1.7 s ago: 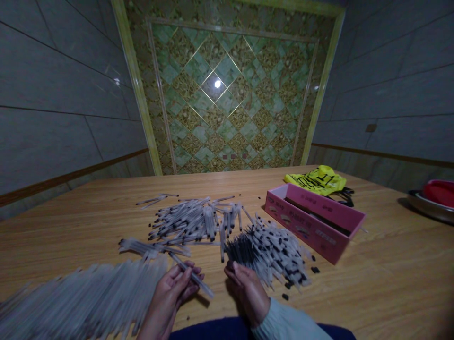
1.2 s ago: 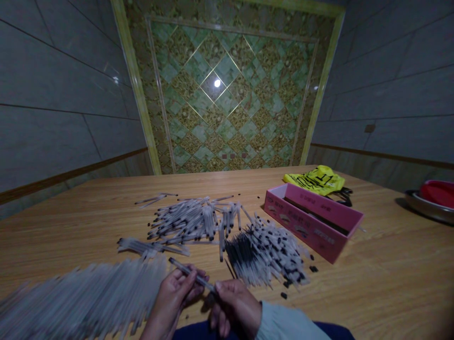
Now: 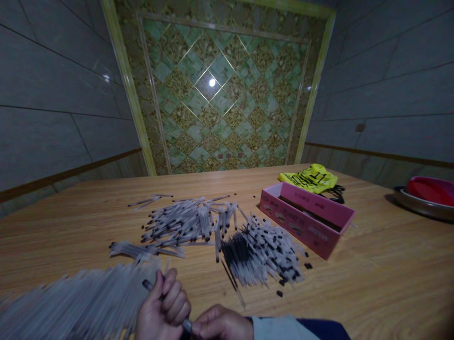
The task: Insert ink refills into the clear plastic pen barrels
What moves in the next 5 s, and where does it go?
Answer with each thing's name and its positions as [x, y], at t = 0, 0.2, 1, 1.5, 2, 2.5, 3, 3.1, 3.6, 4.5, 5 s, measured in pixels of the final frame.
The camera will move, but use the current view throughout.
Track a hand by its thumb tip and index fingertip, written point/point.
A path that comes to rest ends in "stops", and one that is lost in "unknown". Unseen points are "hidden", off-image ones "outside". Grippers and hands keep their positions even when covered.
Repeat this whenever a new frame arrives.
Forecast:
clear plastic pen barrel: [167, 306] [167, 307] [172, 273] [193, 287] [192, 290] [192, 293] [192, 291] [192, 291] [193, 294] [192, 295] [190, 298]
left hand: [164, 271]/[167, 292] [159, 271]/[161, 292] [177, 274]/[184, 267] [202, 290]/[205, 290] [202, 294]/[205, 296] [202, 293]/[205, 297] [202, 292]/[202, 296] [202, 291]/[202, 296] [203, 293]/[204, 298] [198, 294]/[199, 300] [197, 293]/[199, 299]
right hand: [194, 333]/outside outside [261, 234]/[261, 229] [217, 275]/[220, 298] [216, 292]/[215, 293] [216, 293]/[218, 297] [212, 300]/[218, 288] [211, 296]/[216, 289] [219, 301]/[218, 297] [223, 278]/[223, 282] [226, 297]/[233, 298]

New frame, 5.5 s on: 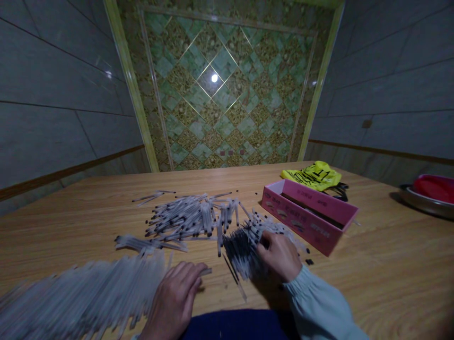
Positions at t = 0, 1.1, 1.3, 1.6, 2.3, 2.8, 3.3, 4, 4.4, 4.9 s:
clear plastic pen barrel: [192, 276] [149, 273] [159, 269] hidden hidden hidden hidden hidden hidden hidden
clear plastic pen barrel: [219, 238] [219, 238] [219, 238] [219, 238] [219, 239] [218, 242] [199, 276] [194, 280] [188, 287] [196, 297]
left hand: [199, 283]/[206, 270] [130, 291]/[156, 276] [131, 294]/[154, 280] [173, 274]/[183, 271] [192, 274]/[197, 262] [196, 276]/[201, 264] [200, 271]/[205, 262] [202, 289]/[212, 279] [199, 290]/[205, 294] [201, 287]/[197, 308]
right hand: [263, 244]/[265, 249] [269, 231]/[268, 230] [270, 231]/[268, 227] [240, 247]/[236, 244] [223, 257]/[222, 255] [218, 263]/[215, 260] [201, 313]/[206, 302] [218, 280]/[226, 300] [216, 284]/[222, 308] [230, 292]/[224, 287]

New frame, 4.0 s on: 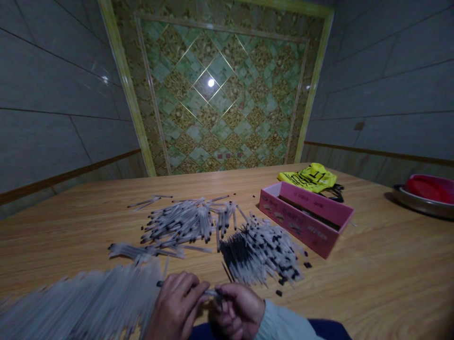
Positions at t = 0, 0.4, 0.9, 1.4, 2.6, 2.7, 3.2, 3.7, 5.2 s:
clear plastic pen barrel: [190, 288] [183, 296] [193, 307] [178, 280] [187, 280] [187, 280] [189, 281] [188, 280] [185, 279]
left hand: [199, 298]/[209, 286] [196, 298]/[202, 303] [198, 295]/[194, 317] [177, 272]/[179, 265] [183, 272]/[177, 270] [182, 272]/[177, 271] [185, 272]/[179, 270] [184, 272]/[178, 271] [181, 272]/[175, 271]
right hand: [215, 287]/[224, 308] [213, 292]/[220, 317] [227, 300]/[221, 295] [271, 231]/[269, 227] [207, 296]/[213, 296] [208, 292]/[213, 299] [212, 285]/[214, 303] [207, 297]/[212, 296] [209, 296]/[215, 301]

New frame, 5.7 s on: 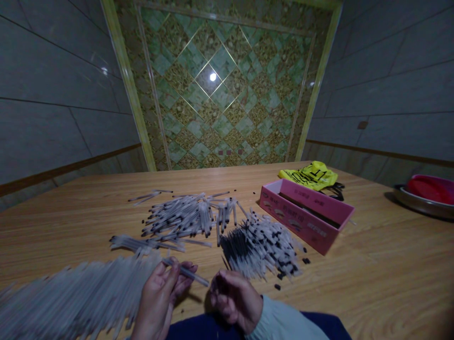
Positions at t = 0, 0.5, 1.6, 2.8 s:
clear plastic pen barrel: [186, 272] [162, 267] hidden hidden
thin black ink refill: [211, 286] [205, 277] [237, 247] hidden
left hand: [183, 263]/[180, 263] [160, 258]/[158, 260] [202, 271]/[203, 275] unknown
right hand: [221, 271]/[216, 287] [232, 279]/[233, 284] [239, 255]/[245, 265] [162, 269]/[163, 277]

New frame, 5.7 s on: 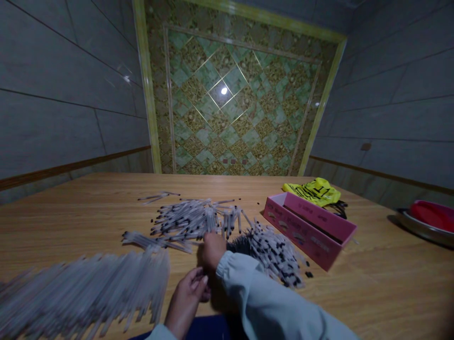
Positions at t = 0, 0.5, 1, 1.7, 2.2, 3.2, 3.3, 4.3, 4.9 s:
clear plastic pen barrel: [202, 245] [206, 255] [202, 277] [206, 300] [211, 309] [199, 271] stops
left hand: [210, 273]/[207, 268] [205, 271]/[206, 269] [200, 269]/[199, 264] [208, 290]/[214, 292] [213, 306]/[215, 315] [203, 269]/[202, 271] stops
right hand: [204, 251]/[202, 245] [213, 266]/[214, 269] [216, 287]/[213, 308] [233, 260]/[230, 273] [228, 275]/[232, 292] [220, 278]/[220, 288] [220, 278]/[221, 291] [221, 276]/[221, 289] [218, 285]/[223, 284]

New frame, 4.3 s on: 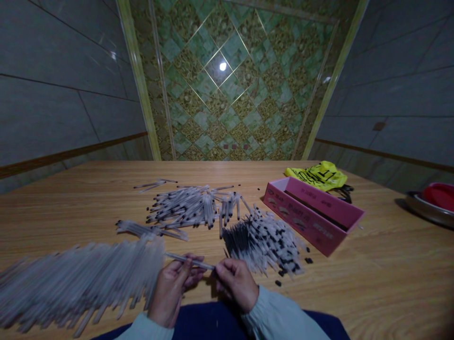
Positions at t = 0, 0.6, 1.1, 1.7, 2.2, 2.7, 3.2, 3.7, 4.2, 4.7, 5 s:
clear plastic pen barrel: [190, 261] [189, 260] [184, 259] [173, 258] [193, 263] [194, 268] [132, 265] hidden hidden hidden hidden
thin black ink refill: hidden hidden [207, 270] [236, 249] hidden hidden hidden hidden hidden hidden hidden
left hand: [195, 259]/[196, 260] [193, 257]/[194, 258] [187, 254]/[188, 256] [175, 252]/[178, 254] [193, 258]/[198, 260] [194, 255]/[198, 262] [148, 258]/[140, 256] [196, 268]/[200, 265] [195, 269]/[202, 270] stops
right hand: [215, 266]/[216, 276] [212, 274]/[219, 271] [222, 265]/[219, 276] [248, 259]/[248, 265] [226, 260]/[224, 267] [200, 287]/[205, 301] [203, 287]/[204, 300] [264, 217]/[262, 216] [247, 241]/[247, 239] [231, 263]/[234, 264] [226, 257]/[223, 253]

